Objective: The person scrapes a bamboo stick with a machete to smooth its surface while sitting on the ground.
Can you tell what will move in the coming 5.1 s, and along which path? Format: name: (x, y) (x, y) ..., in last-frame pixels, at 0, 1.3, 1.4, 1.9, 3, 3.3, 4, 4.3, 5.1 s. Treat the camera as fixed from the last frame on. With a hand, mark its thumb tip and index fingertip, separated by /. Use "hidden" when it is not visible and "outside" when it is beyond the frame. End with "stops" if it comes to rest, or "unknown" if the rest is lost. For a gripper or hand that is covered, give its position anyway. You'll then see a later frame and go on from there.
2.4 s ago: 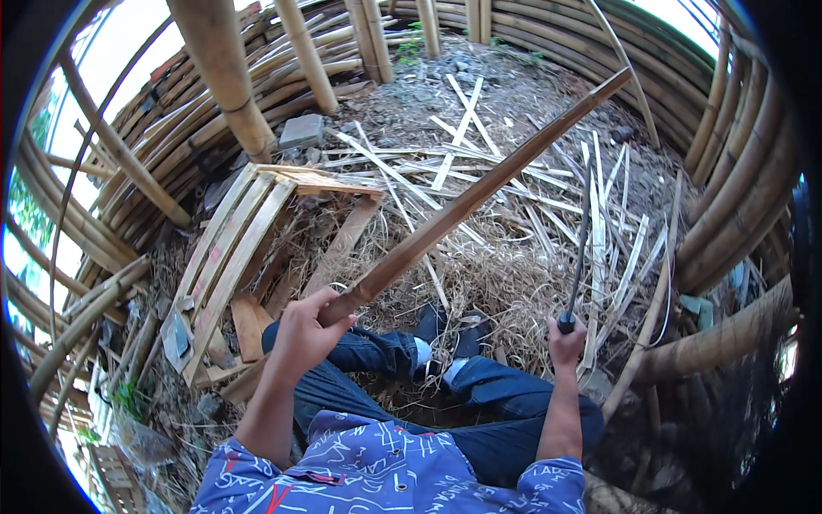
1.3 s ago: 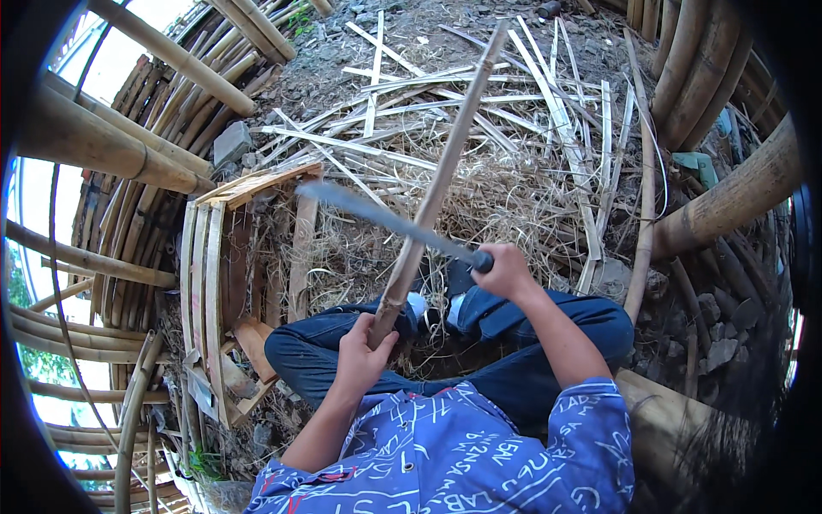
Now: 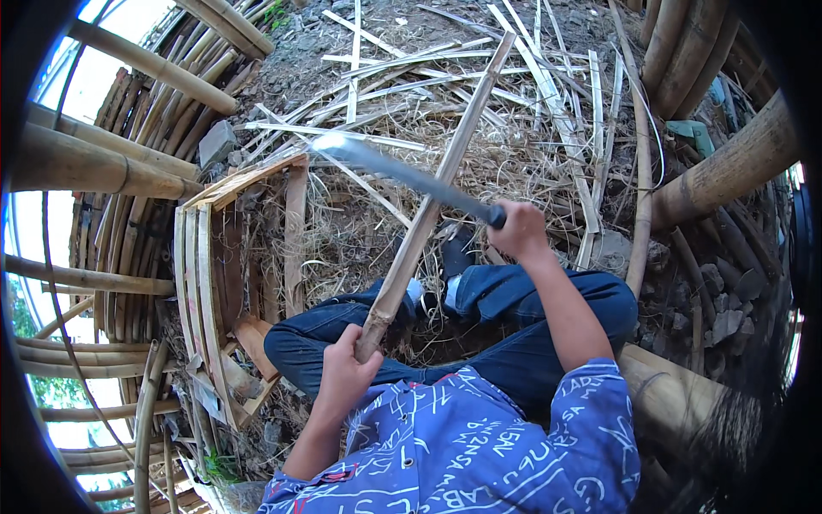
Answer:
long flat bamboo strip: (412, 249) (405, 264) (405, 267) (395, 283) (388, 279) (390, 295) stops
machete with dark handle: (420, 181) (407, 206) (413, 200) (477, 152) (413, 206) (478, 141) (374, 268) (436, 187) (421, 201)
left hand: (379, 348)/(370, 339) (362, 362)/(352, 352) (364, 360)/(355, 349) (344, 381)/(335, 368) (347, 375)/(339, 361) (347, 390)/(339, 376) (383, 370)/(372, 364) (368, 381)/(358, 377) (360, 380)/(352, 367)
right hand: (490, 222)/(492, 215) (488, 227)/(490, 219) (495, 221)/(496, 212) (525, 203)/(527, 194) (495, 219)/(498, 213) (520, 202)/(525, 196) (456, 276)/(459, 261) (497, 226)/(501, 217) (491, 230)/(494, 222)

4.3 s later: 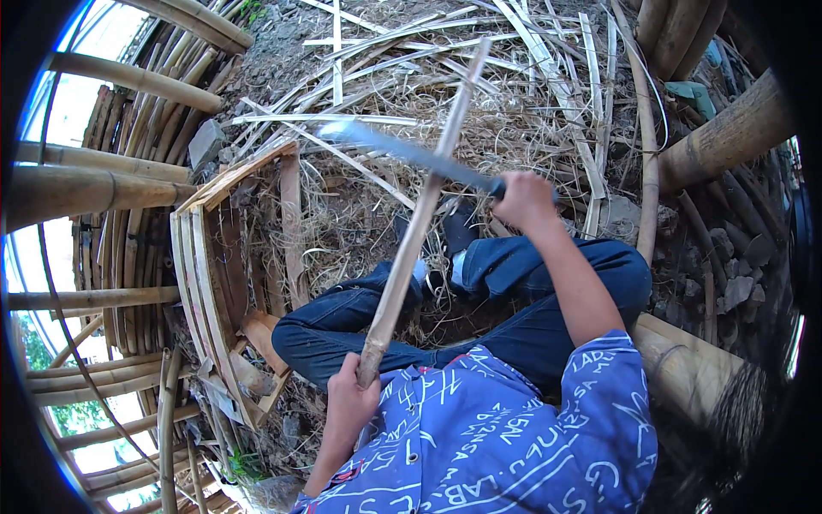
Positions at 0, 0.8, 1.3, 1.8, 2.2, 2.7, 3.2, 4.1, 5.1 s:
long flat bamboo strip: (401, 274) (398, 279) (394, 290) (399, 304) (387, 286) (379, 289) (388, 262) (371, 281) (376, 257)
machete with dark handle: (430, 162) (416, 178) (380, 252) (453, 160) (370, 263) (416, 183) (359, 282) (361, 263) (352, 257)
left hand: (377, 370)/(366, 367) (368, 370)/(359, 357) (366, 369)/(355, 355) (358, 398)/(348, 382) (362, 359)/(353, 342) (355, 365)/(344, 347) (362, 351)/(351, 335) (348, 357)/(337, 340) (354, 337)/(344, 322)
right hand: (498, 197)/(501, 188) (492, 202)/(495, 193) (458, 246)/(463, 237) (507, 196)/(511, 188) (448, 264)/(452, 250) (477, 216)/(481, 207) (439, 267)/(439, 254) (440, 272)/(439, 260) (433, 275)/(433, 263)

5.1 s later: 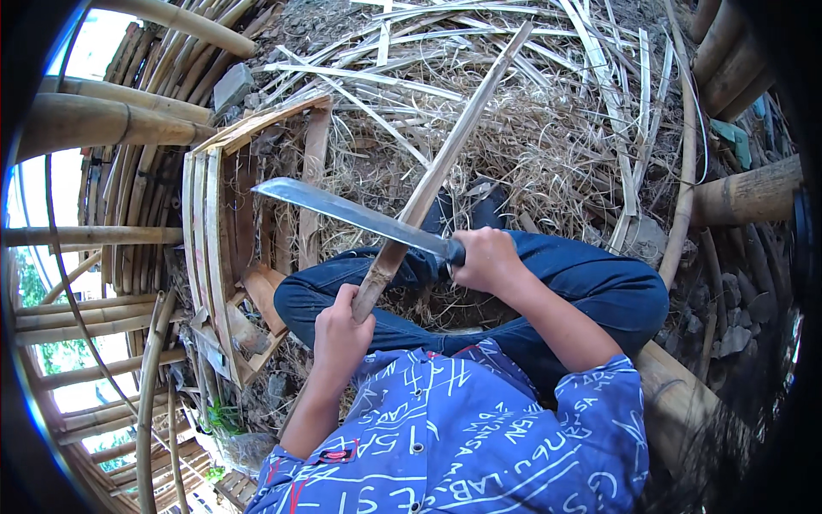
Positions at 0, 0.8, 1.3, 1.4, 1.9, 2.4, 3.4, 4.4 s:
long flat bamboo strip: (405, 227) (397, 267) (390, 295) (391, 292) (376, 301) (363, 323) (429, 267) (429, 265)
machete with dark handle: (378, 224) (409, 196) (486, 144) (487, 144) (457, 150) (571, 135) (537, 143) (520, 162)
left hand: (367, 309)/(359, 292) (361, 336)/(354, 316) (339, 366)/(332, 345) (340, 368)/(334, 347) (332, 375)/(324, 354) (283, 413)/(276, 396) (420, 322)/(415, 319) (426, 312)/(410, 321)
right hand: (459, 257)/(461, 245) (488, 221)/(491, 212) (528, 195)/(531, 187) (530, 197)/(532, 188) (515, 198)/(517, 190) (574, 179)/(577, 180) (537, 211)/(539, 213) (523, 220)/(526, 226)

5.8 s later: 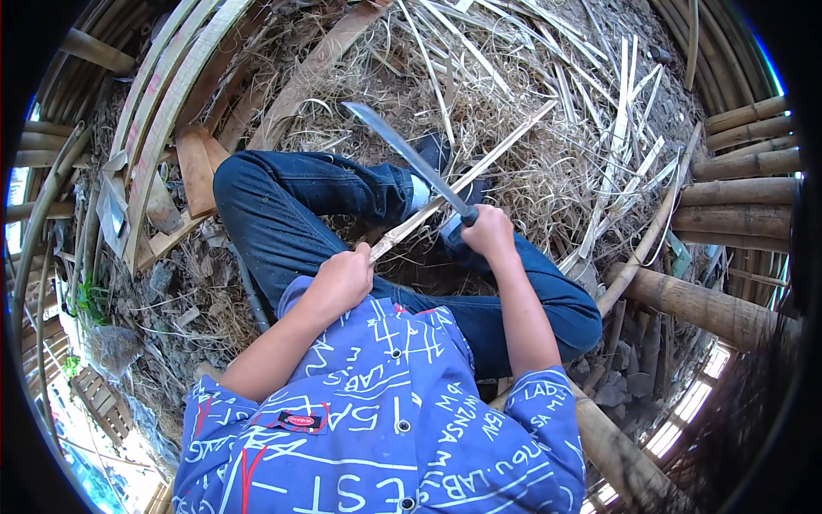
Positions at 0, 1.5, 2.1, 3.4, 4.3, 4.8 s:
long flat bamboo strip: (408, 227) (365, 266) (286, 270) (396, 220) (422, 206) (398, 214)
machete with dark handle: (423, 168) (523, 131) (523, 144) (507, 194) (371, 203) (448, 169)
left hand: (369, 258)/(359, 258) (294, 340)/(280, 336) (206, 353)/(197, 353) (363, 244)/(348, 243) (365, 242)/(351, 240) (343, 251)/(326, 250)
right hand: (469, 220)/(472, 213) (531, 185)/(539, 187) (537, 190)/(544, 192) (464, 251)/(468, 252) (426, 257)/(434, 247) (467, 238)/(475, 234)

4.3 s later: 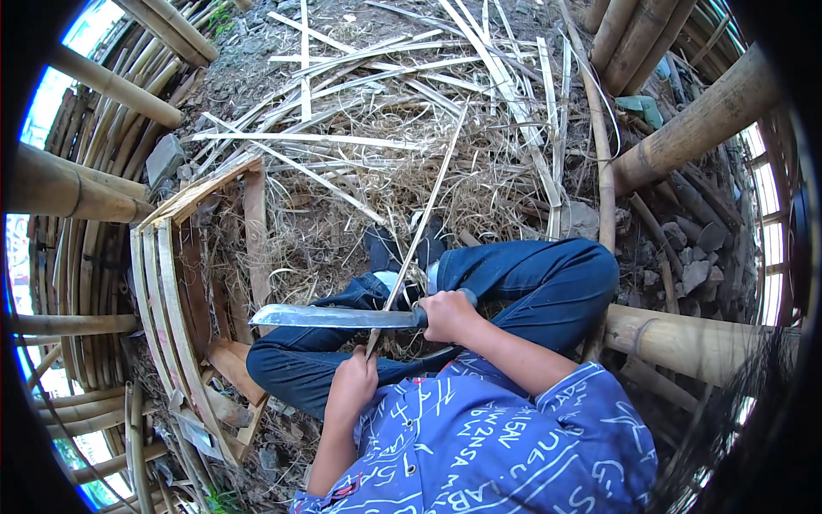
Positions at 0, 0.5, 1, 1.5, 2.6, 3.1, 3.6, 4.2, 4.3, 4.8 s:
long flat bamboo strip: (394, 293) (380, 314) (376, 318) (372, 346) (353, 292) (377, 303) (374, 306) (372, 334) stops
machete with dark handle: (360, 319) (394, 248) (403, 219) (456, 178) (495, 148) (354, 278) (344, 317) (385, 239) (381, 235) (373, 258)
left hand: (373, 350)/(365, 354) (361, 368)/(351, 374) (355, 384)/(344, 391) (340, 439)/(332, 440) (336, 363)/(321, 364) (371, 351)/(351, 355) (371, 353)/(350, 357) (371, 374)/(354, 377) (369, 372)/(352, 375) (364, 385)/(351, 382)
right hand: (429, 324)/(431, 311) (450, 284)/(455, 274) (460, 244)/(465, 235) (498, 204)/(503, 199) (475, 219)/(477, 221) (421, 303)/(422, 293) (415, 328)/(416, 317) (446, 255)/(451, 246) (442, 259)/(445, 251) (439, 275)/(443, 265)

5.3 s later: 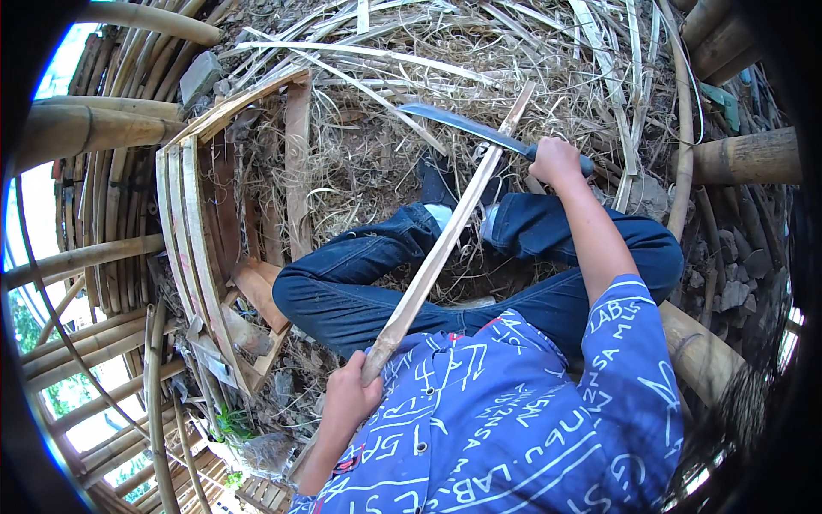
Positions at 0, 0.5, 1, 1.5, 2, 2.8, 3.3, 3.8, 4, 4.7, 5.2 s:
long flat bamboo strip: (410, 305) (378, 315) (398, 271) (409, 260) (397, 276) (386, 272) (389, 286) (379, 308) (374, 321) (325, 248) (431, 235)
machete with dark handle: (485, 131) (514, 114) (416, 187) (387, 276) (415, 218) (424, 191) (429, 182) (479, 139) (492, 143) (526, 117) (480, 200)
left hand: (376, 374)/(365, 366) (331, 395)/(319, 391) (379, 330)/(364, 336) (393, 315)/(375, 313) (376, 331)/(363, 325) (367, 329)/(354, 330) (367, 349)/(354, 346) (345, 395)/(334, 394) (330, 411)/(319, 411) (307, 353)/(304, 356) (420, 288)/(407, 292)
right hand: (539, 159)/(544, 152) (560, 158)/(565, 155) (483, 247)/(478, 235) (462, 292)/(467, 278) (482, 248)/(491, 237) (492, 222)/(495, 212) (504, 195)/(508, 183) (542, 161)/(545, 152) (548, 163)/(550, 155) (556, 165)/(561, 165) (494, 233)/(496, 231)

